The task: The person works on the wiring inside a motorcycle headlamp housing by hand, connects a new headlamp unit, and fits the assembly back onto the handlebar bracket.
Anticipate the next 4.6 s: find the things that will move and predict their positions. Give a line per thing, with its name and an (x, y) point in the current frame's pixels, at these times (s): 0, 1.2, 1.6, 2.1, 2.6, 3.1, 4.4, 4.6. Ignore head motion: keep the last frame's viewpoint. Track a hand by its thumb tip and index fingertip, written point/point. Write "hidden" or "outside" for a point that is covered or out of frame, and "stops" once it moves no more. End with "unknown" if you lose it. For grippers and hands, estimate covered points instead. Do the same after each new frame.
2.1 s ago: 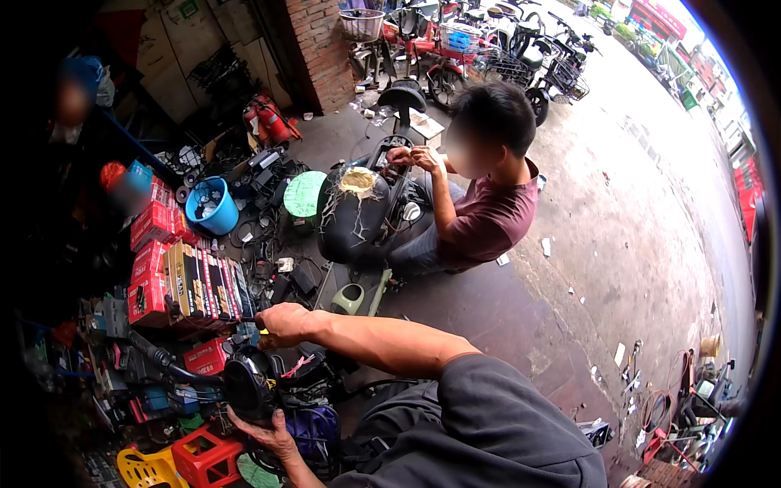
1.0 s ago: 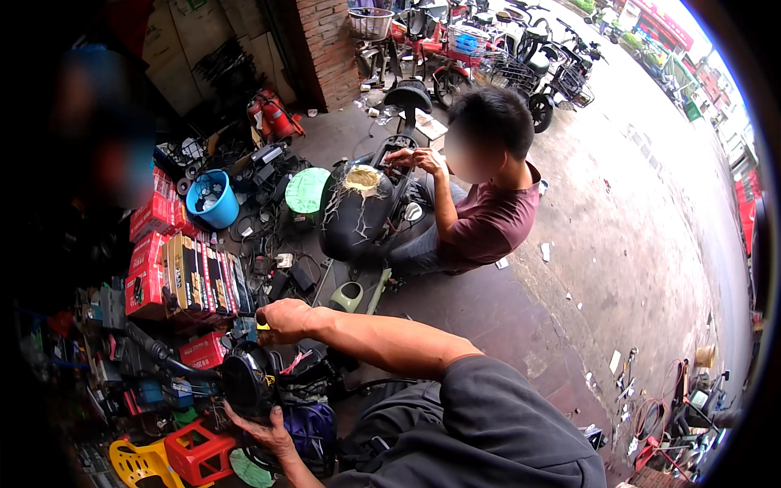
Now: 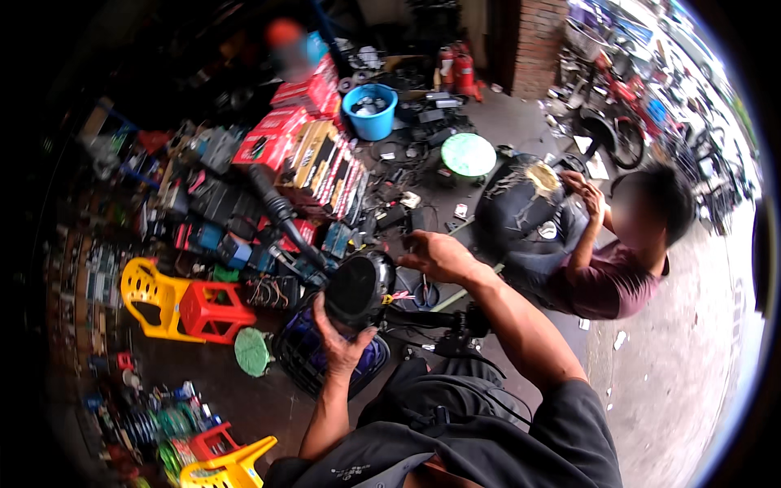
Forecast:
black round headlamp unit with display: (358, 290) (362, 289) (357, 290) (345, 287) (344, 287) (341, 286) (354, 287) (357, 289)
left hand: (374, 330)/(321, 294) (381, 332)/(322, 295) (368, 329)/(314, 295) (357, 326)/(311, 291) (352, 325)/(308, 291) (351, 325)/(303, 291) (367, 326)/(315, 292) (372, 328)/(319, 296)
right hand: (401, 261)/(411, 242) (408, 290)/(411, 267) (392, 312)/(397, 285) (379, 302)/(395, 287) (375, 298)/(395, 286) (375, 302)/(389, 284) (392, 302)/(395, 282) (391, 305)/(396, 284)

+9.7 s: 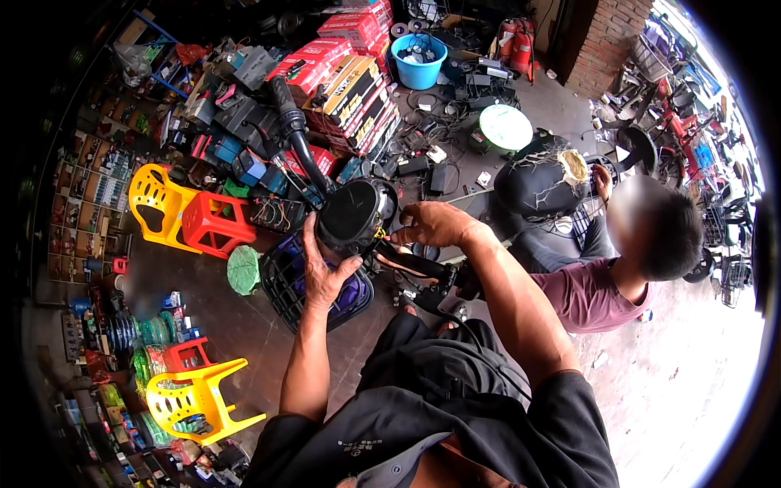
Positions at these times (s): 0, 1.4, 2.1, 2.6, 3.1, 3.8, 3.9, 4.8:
left hand: (359, 259)/(313, 213) (361, 259)/(315, 211) (359, 259)/(317, 212) (351, 258)/(307, 212) (350, 257)/(306, 211) (345, 256)/(305, 211) stops

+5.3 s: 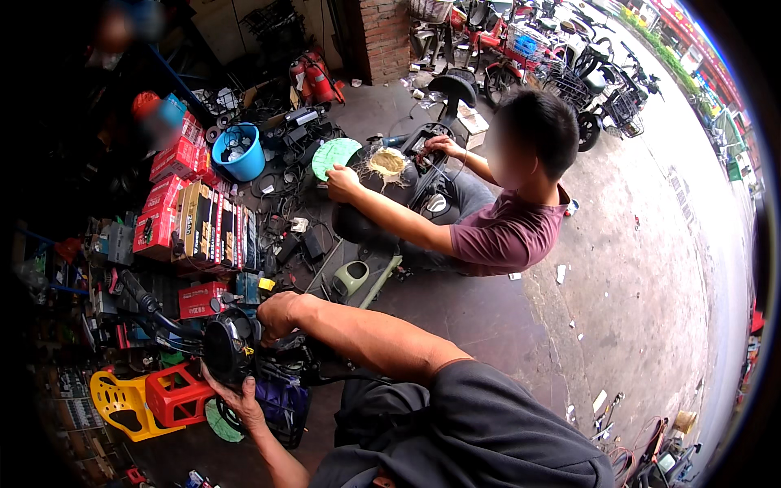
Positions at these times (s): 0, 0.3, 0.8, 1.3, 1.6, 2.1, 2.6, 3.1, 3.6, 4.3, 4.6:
right hand: (267, 347)/(273, 327) (266, 348)/(274, 328) (266, 349)/(272, 327) (266, 349)/(272, 328) (268, 348)/(275, 328) (237, 297)/(240, 285) (217, 308)/(232, 288) (230, 295)/(234, 300) (221, 286)/(226, 301) stops

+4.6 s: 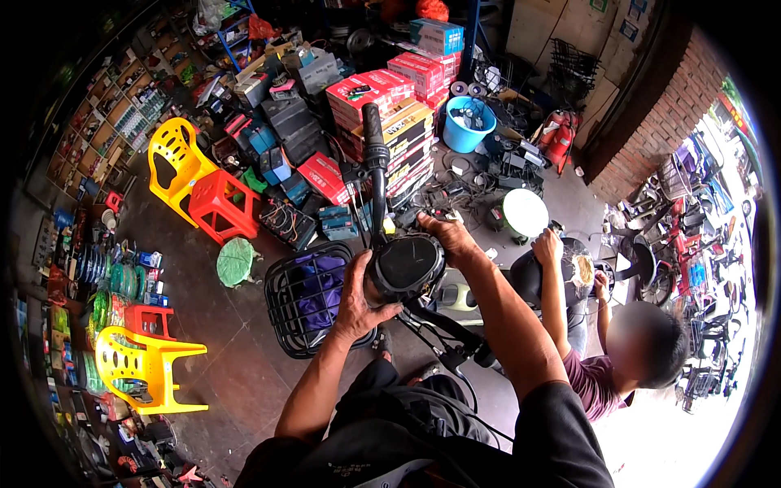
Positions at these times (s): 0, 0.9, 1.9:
black round headlamp unit with display: (405, 268) (405, 268) (389, 264)
left hand: (399, 308)/(366, 251) (399, 309)/(365, 252) (381, 303)/(352, 247)
right hand: (421, 213)/(413, 224) (418, 220)/(411, 228) (405, 213)/(399, 226)

